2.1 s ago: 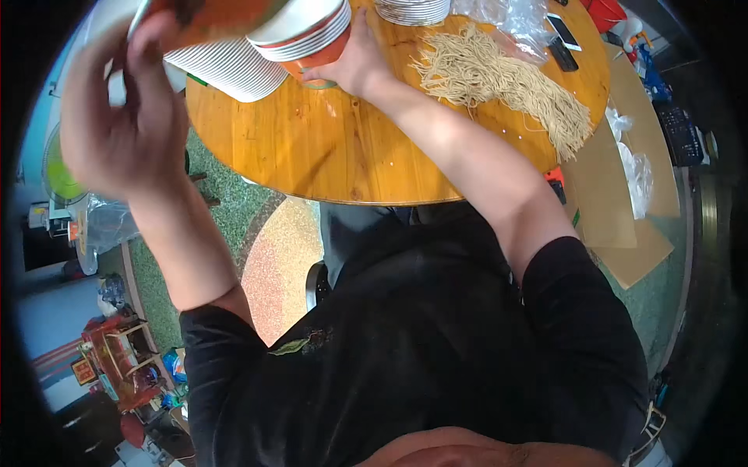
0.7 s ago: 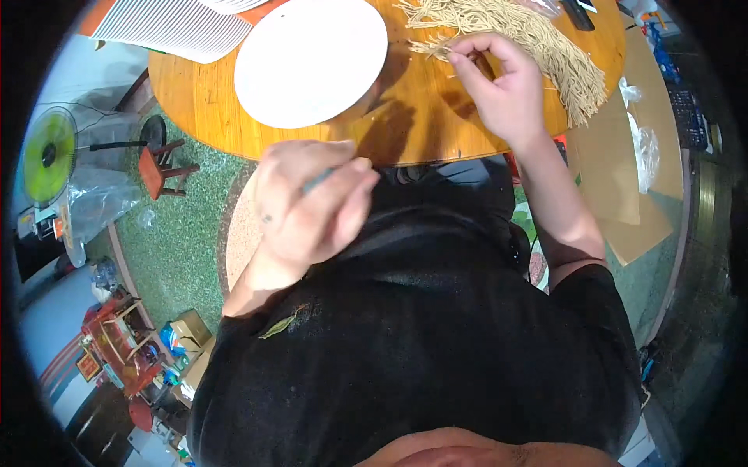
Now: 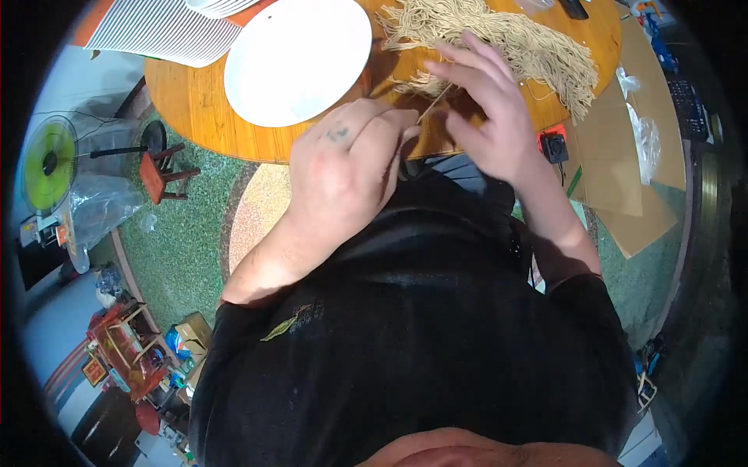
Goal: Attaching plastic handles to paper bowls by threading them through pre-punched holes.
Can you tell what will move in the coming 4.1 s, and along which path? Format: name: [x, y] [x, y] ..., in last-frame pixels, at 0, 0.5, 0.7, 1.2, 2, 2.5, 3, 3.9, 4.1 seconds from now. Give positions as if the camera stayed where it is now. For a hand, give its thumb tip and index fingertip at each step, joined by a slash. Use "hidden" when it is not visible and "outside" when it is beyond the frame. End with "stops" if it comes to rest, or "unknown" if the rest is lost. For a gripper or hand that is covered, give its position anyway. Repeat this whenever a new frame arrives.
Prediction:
orange paper bowl with white interior: [299, 62] [299, 62] [299, 62] [299, 62] [299, 62] [326, 72] [325, 81] [327, 91] [330, 89]
beige handle string: [434, 105] [388, 160] [337, 229] [425, 241] [385, 180] [367, 115] [376, 104] [370, 109] [363, 105]
left hand: [403, 133]/[409, 117] [339, 239]/[328, 231] [248, 327]/[213, 327] [352, 201]/[362, 181] [351, 182]/[343, 181] [323, 121]/[330, 88] [349, 127]/[358, 104] [339, 120]/[372, 95] [346, 115]/[371, 96]
right hand: [450, 100]/[435, 71] [473, 39]/[462, 26] [479, 38]/[466, 19] [375, 197]/[370, 184] [369, 189]/[378, 189] [366, 124]/[374, 123] [374, 110]/[378, 104] [366, 117]/[382, 117] [365, 114]/[380, 111]

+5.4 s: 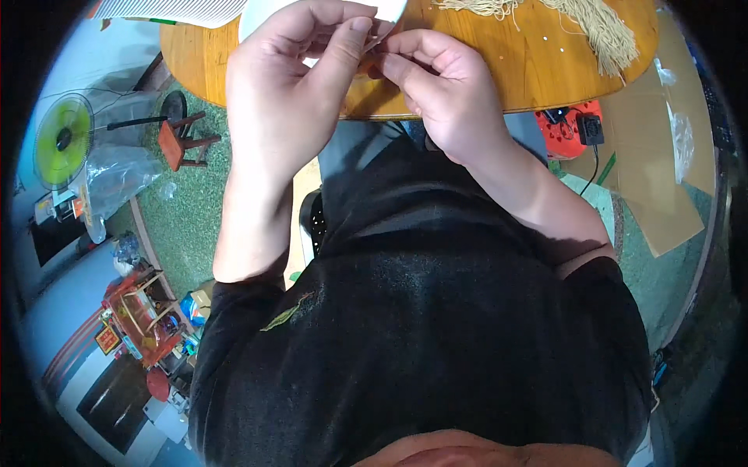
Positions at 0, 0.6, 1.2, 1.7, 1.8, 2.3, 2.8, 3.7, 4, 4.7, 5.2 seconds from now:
orange paper bowl with white interior: [333, 18] [338, 13] [353, 28] [375, 22] [377, 25] [377, 27] [356, 39] [351, 35] [351, 35] [351, 35] [342, 36]
beige handle string: [376, 44] [407, 37] [461, 73] [419, 41] [422, 49] [408, 33] [409, 40] [406, 54] [406, 68] [400, 60] [425, 62]
left hand: [355, 25]/[361, 12] [357, 46]/[374, 26] [387, 42]/[382, 32] [393, 41]/[386, 48] [397, 41]/[389, 43] [396, 47]/[391, 39] [398, 71]/[391, 36] [396, 65]/[398, 53] [384, 55]/[385, 52] [361, 52]/[360, 48] [377, 112]/[383, 97]
right hand: [387, 58]/[375, 50] [426, 18]/[425, 9] [381, 6]/outside [434, 42]/[445, 33] [414, 74]/[419, 68] [408, 63]/[419, 48] [416, 57]/[407, 48] [430, 59]/[408, 56] [427, 56]/[430, 42] [426, 64]/[424, 62] [451, 17]/[464, 16]

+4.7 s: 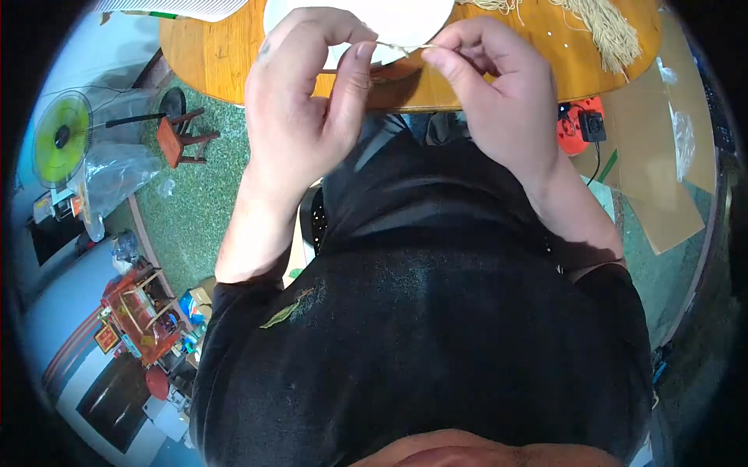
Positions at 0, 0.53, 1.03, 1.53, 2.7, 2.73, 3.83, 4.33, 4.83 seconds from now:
orange paper bowl with white interior: [362, 21] [349, 23] [368, 33] [395, 27] [396, 32] [395, 33] [379, 34] [377, 33] [374, 39]
beige handle string: [407, 49] [437, 49] [397, 27] [439, 44] [409, 42] [408, 41] [419, 68] [425, 61] [431, 70]
left hand: [368, 40]/[367, 35] [383, 102]/[390, 86] [416, 52]/[402, 37] [443, 36]/[430, 7] [365, 21]/[371, 8] [365, 24]/[373, 9] [407, 91]/[398, 65] [416, 83]/[413, 60] [412, 89]/[411, 52]
right hand: [433, 54]/[430, 52] [463, 4]/[476, 3] [422, 17]/[426, 12] [459, 63]/[451, 51] [419, 81]/[406, 75] [420, 78]/[407, 73] [431, 71]/[416, 67] [430, 68]/[416, 68] [439, 68]/[430, 77]

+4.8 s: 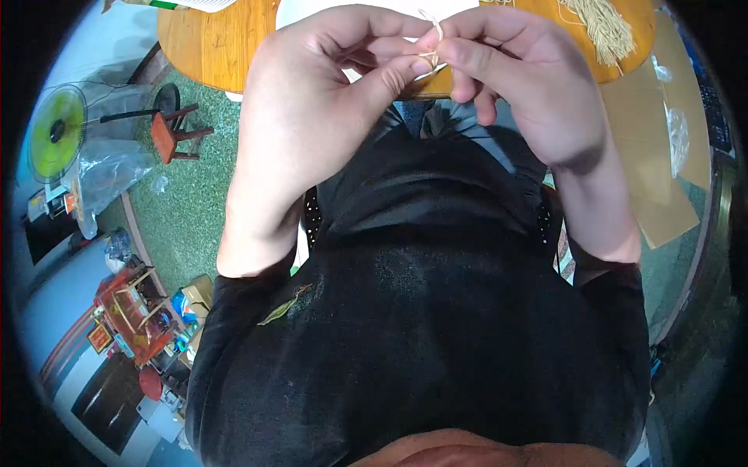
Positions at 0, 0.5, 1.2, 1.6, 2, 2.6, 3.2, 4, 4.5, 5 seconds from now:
orange paper bowl with white interior: [380, 18] [383, 23] [385, 25] [390, 24] [383, 28] [386, 23] [383, 31] [384, 31] [386, 27] [396, 21]
beige handle string: [434, 49] [439, 50] [437, 47] [440, 47] [442, 45] [453, 46] [443, 48] [443, 54] [449, 42] [465, 48]
left hand: [415, 66]/[413, 33] [421, 56]/[420, 41] [412, 54]/[412, 39] [417, 47]/[427, 35] [428, 58]/[418, 45] [428, 55]/[433, 42] [406, 54]/[402, 48] [428, 42]/[423, 18] [445, 53]/[449, 27] [432, 38]/[428, 43]
right hand: [442, 46]/[433, 56] [460, 65]/[442, 51] [454, 58]/[454, 38] [464, 56]/[465, 45] [459, 52]/[465, 37] [462, 52]/[480, 32] [454, 38]/[470, 26] [463, 54]/[484, 18] [444, 57]/[476, 68] [454, 67]/[487, 84]

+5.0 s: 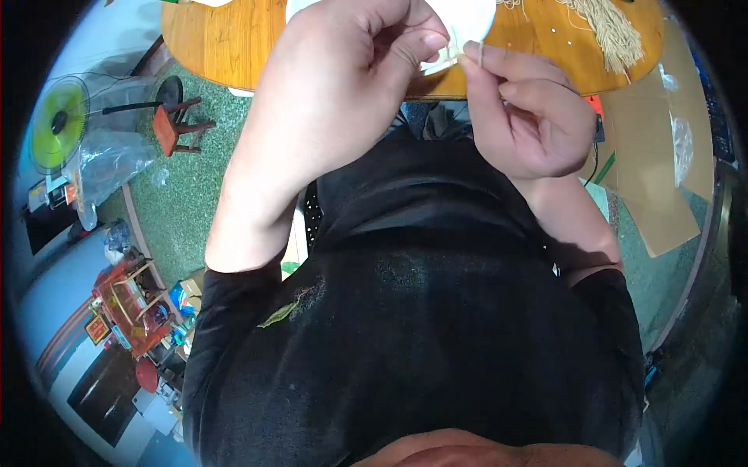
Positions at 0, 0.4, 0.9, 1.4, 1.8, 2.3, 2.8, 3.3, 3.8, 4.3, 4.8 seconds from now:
orange paper bowl with white interior: [397, 21] [383, 21] [393, 5] [404, 9] outside [381, 1] outside outside outside [369, 4] [368, 17]
beige handle string: [467, 51] [452, 80] [475, 65] [460, 104] [520, 89] outside outside [483, 25] [464, 32] [471, 21] [466, 34]
left hand: [433, 41]/[428, 46] [422, 45]/[414, 34] [447, 86]/[457, 60] [419, 89]/[423, 74] [294, 61]/[305, 43] [401, 90]/[396, 46] [274, 46]/[273, 14] [417, 71]/[433, 45] [404, 94]/[419, 73] [371, 10]/outside [385, 10]/outside
right hand: [455, 71]/[490, 90] [467, 103]/[503, 88] [472, 89]/[502, 48] [451, 156]/[450, 162] [580, 126]/[567, 126] [660, 36]/outside outside outside [437, 101]/[440, 74] [469, 48]/[477, 48] [456, 36]/[472, 34]

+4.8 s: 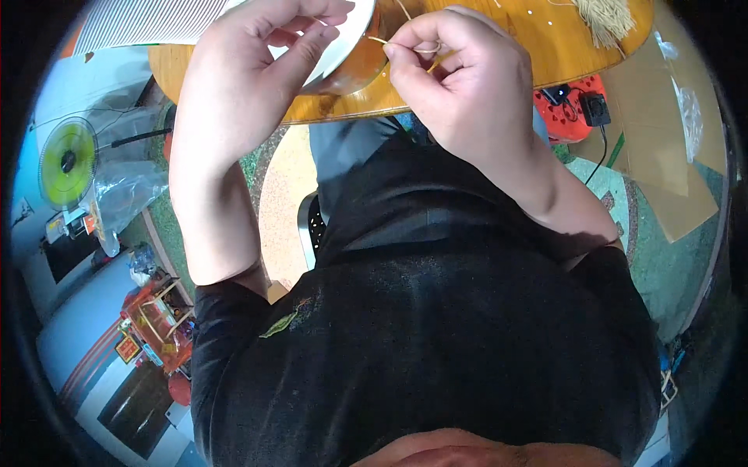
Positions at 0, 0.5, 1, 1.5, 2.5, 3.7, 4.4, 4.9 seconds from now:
orange paper bowl with white interior: [321, 41] [326, 36] [328, 41] [330, 33] [315, 27] [317, 33] [338, 24] [346, 29]
beige handle string: [409, 44] [406, 40] [406, 44] [398, 17] [366, 20] [384, 28] [388, 33] [377, 33]
left hand: [328, 35]/[339, 15] [343, 46]/[357, 30] [346, 46]/[358, 34] [347, 43]/[351, 34] [342, 29]/[345, 21] [402, 47]/[372, 33] [388, 24]/[385, 29] outside
right hand: [398, 50]/[416, 43] [392, 40]/[403, 33] [400, 50]/[412, 45] [429, 12]/[441, 3] [383, 25]/[390, 16] [394, 47]/outside [407, 48]/[408, 25] [413, 53]/[411, 46]

